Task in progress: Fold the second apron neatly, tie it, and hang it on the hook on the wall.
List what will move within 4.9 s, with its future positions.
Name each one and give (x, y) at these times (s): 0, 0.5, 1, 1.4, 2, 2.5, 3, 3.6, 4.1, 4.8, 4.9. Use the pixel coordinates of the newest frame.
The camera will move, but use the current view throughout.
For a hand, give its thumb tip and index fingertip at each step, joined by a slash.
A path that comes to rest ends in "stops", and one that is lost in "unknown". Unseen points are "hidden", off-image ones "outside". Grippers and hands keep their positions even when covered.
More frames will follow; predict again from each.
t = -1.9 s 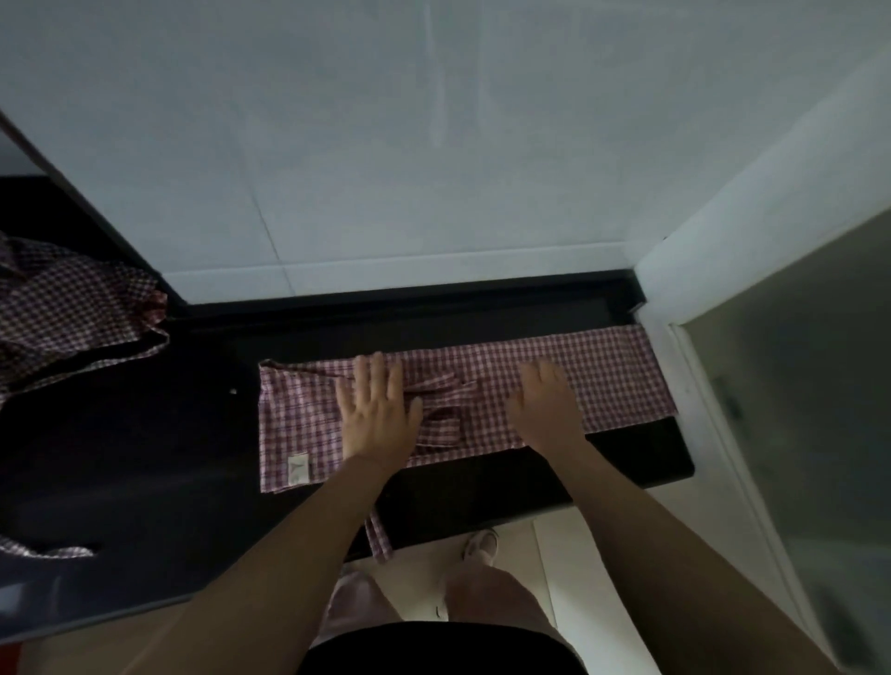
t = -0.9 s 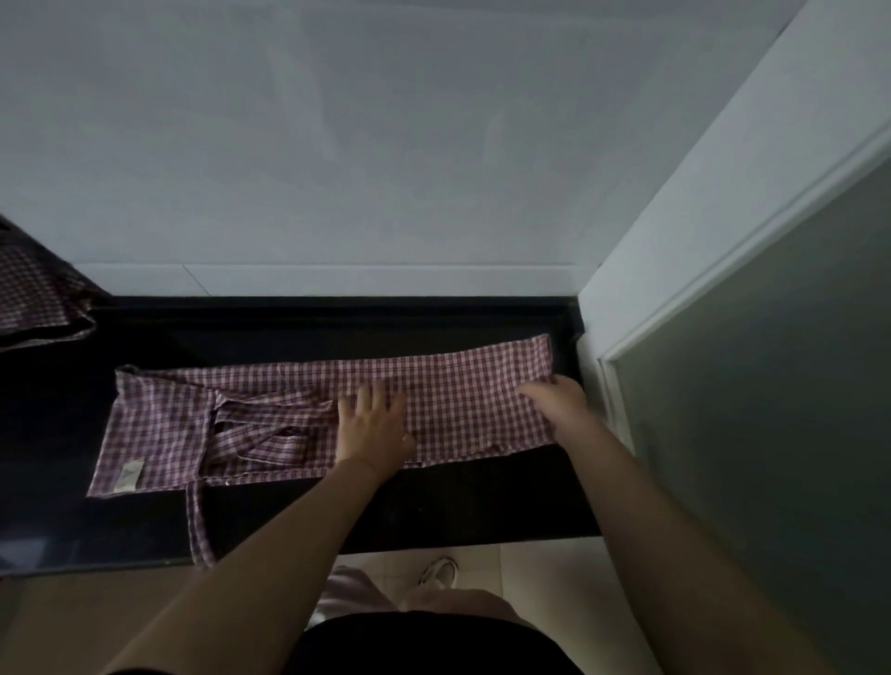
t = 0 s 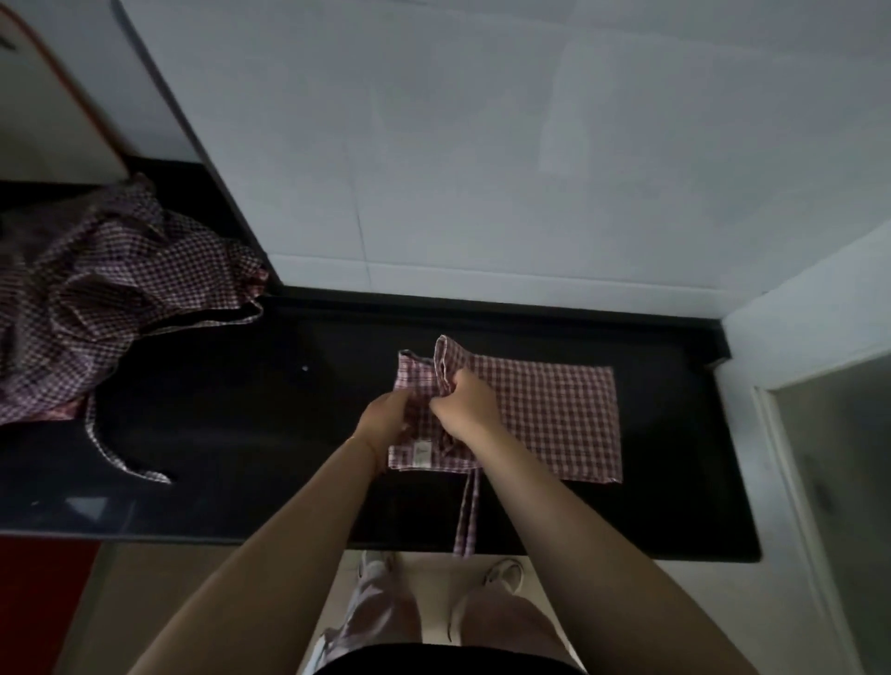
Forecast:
pink plaid apron with white trim: (512, 415) (481, 414) (498, 415) (502, 418) (506, 417) (461, 414) (446, 409) (442, 422) (444, 425) (419, 418) (415, 405)
left hand: (410, 393)/(424, 407) (409, 405)/(407, 400) (478, 419)/(474, 378) (479, 417)/(472, 373) (495, 469)/(510, 380) (426, 443)/(422, 387) (382, 408)/(389, 378) (438, 459)/(434, 379) (442, 464)/(451, 383) (422, 455)/(409, 384) (412, 448)/(405, 387)
right hand: (435, 397)/(443, 390) (485, 388)/(481, 392) (540, 403)/(548, 371) (577, 398)/(599, 375) (571, 424)/(572, 423) (493, 397)/(502, 389) (404, 432)/(411, 432) (445, 435)/(466, 384) (453, 426)/(495, 370) (430, 423)/(448, 402) (411, 424)/(430, 403)

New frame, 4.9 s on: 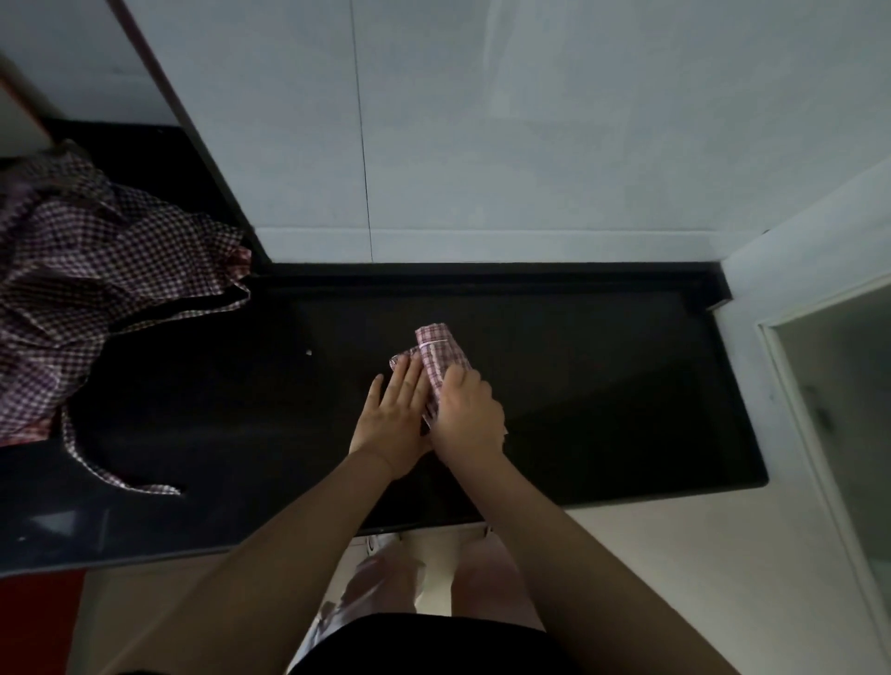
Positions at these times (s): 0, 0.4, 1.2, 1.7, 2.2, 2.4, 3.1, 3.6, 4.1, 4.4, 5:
pink plaid apron with white trim: (437, 379) (456, 385) (448, 384) (570, 267) (819, 58) outside outside outside (850, 240) outside outside
left hand: (439, 423)/(424, 361) (409, 394)/(441, 345) (445, 430)/(442, 357) (586, 222)/(550, 237) outside/(723, 6) outside outside outside outside/(846, 167) unknown
right hand: (436, 399)/(454, 375) (419, 435)/(437, 384) (464, 408)/(464, 385) (610, 214)/(596, 192) outside outside outside (742, 102)/(712, 150) outside outside (855, 0)/(770, 32)

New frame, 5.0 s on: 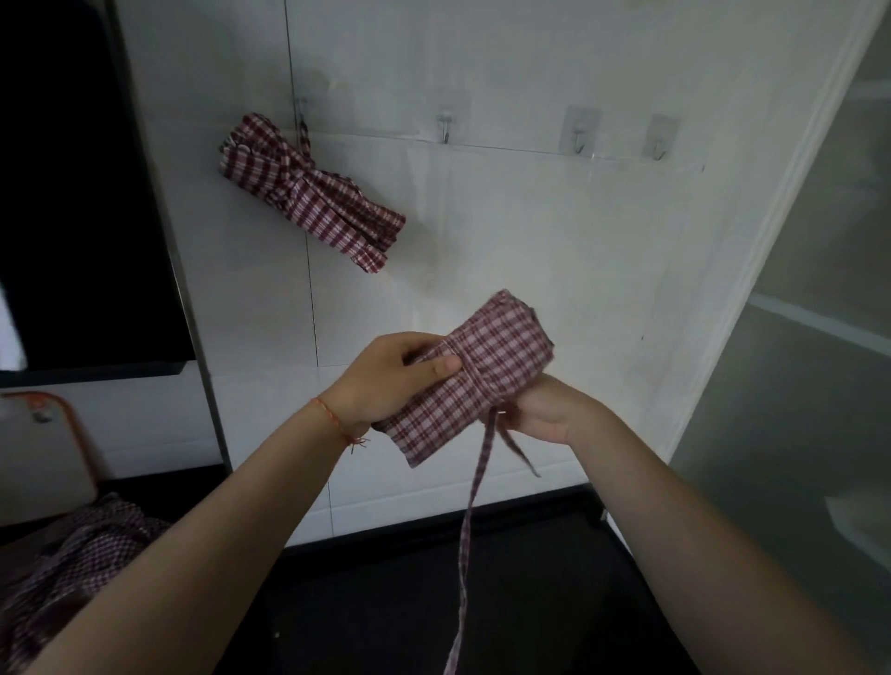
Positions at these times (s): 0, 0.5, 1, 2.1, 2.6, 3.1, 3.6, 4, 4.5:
pink plaid apron with white trim: (466, 379) (415, 355) (454, 461) (439, 426) (438, 591) (433, 638) (427, 654) stops
left hand: (459, 352)/(460, 347) (393, 339)/(414, 356) (465, 426)/(455, 445) (406, 409)/(430, 415) (420, 586)/(406, 571) (432, 635)/(431, 628) (431, 623)/(442, 614) (441, 626)/(441, 646) (428, 612)/(438, 627)
right hand: (466, 391)/(458, 397) (464, 374)/(458, 395) (480, 415)/(471, 429) (473, 415)/(466, 432) (449, 550)/(440, 561) (443, 612)/(435, 627) (431, 616)/(432, 637) (428, 549)/(419, 569) (443, 614)/(444, 629)

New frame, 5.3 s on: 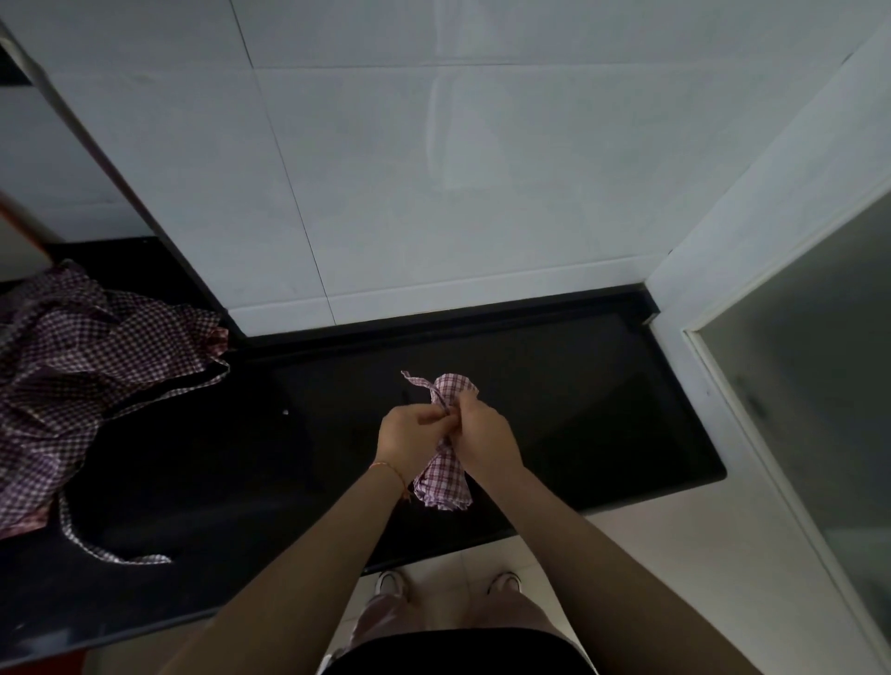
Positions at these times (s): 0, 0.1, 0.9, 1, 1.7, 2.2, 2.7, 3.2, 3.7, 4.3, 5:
left hand: (455, 419)/(462, 418) (456, 418)/(464, 415) (416, 426)/(426, 427) (425, 423)/(435, 427) (429, 438)/(431, 439) (444, 428)/(432, 434) (457, 412)/(462, 425) (452, 425)/(463, 438) (448, 416)/(450, 436) (446, 421)/(453, 424) (462, 420)/(447, 416)
right hand: (450, 412)/(454, 415) (448, 413)/(451, 414) (484, 422)/(477, 419) (479, 424)/(480, 418) (477, 428)/(468, 430) (472, 419)/(466, 420) (464, 418)/(462, 423) (456, 418)/(458, 433) (456, 417)/(441, 412) (469, 432)/(465, 437) (460, 424)/(454, 417)

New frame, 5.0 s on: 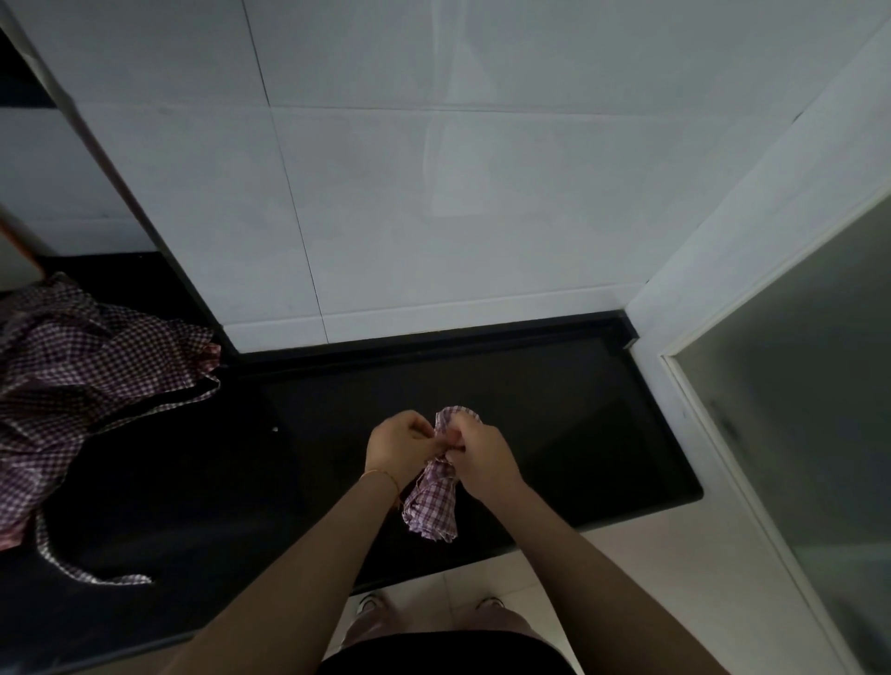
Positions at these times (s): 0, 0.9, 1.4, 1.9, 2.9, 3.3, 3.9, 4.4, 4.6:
pink plaid apron with white trim: (437, 476) (439, 479) (437, 473) (443, 403) outside outside outside outside outside
left hand: (452, 437)/(437, 434) (446, 461)/(440, 448) (431, 439)/(430, 450) (441, 414)/(430, 439) outside outside outside outside outside
right hand: (449, 441)/(444, 435) (447, 456)/(437, 456) (451, 453)/(449, 451) (478, 382)/(472, 387) outside unknown

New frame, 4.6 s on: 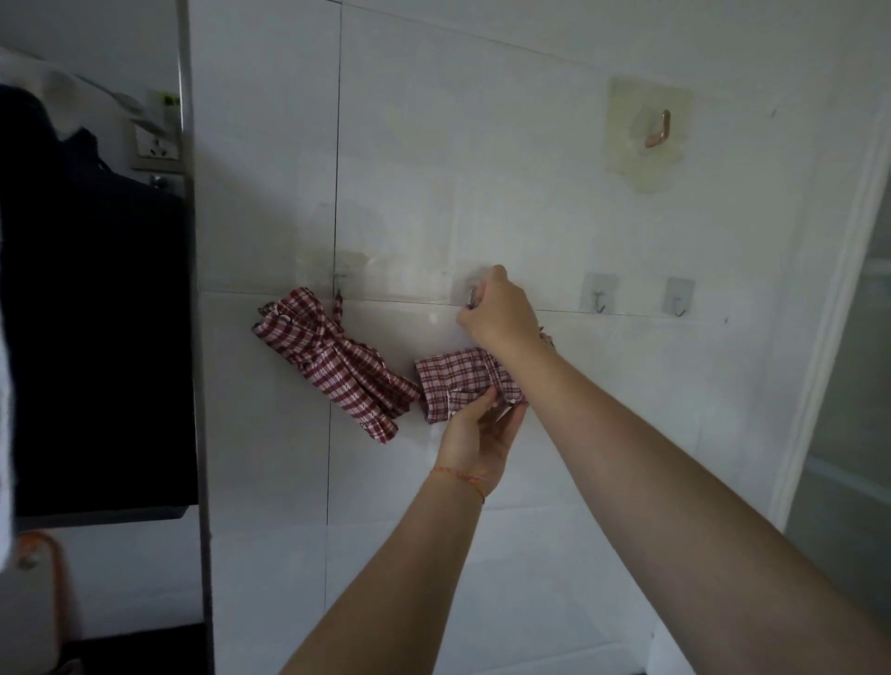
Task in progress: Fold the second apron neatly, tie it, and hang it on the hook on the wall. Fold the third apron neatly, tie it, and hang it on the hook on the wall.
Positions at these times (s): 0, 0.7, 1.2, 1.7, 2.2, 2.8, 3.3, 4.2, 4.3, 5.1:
left hand: (503, 393)/(506, 385) (458, 576)/(470, 573) outside outside outside outside outside outside outside (451, 612)/(451, 594)
right hand: (464, 310)/(472, 292) (503, 533)/(511, 558) outside outside outside outside outside outside outside (602, 568)/(611, 548)

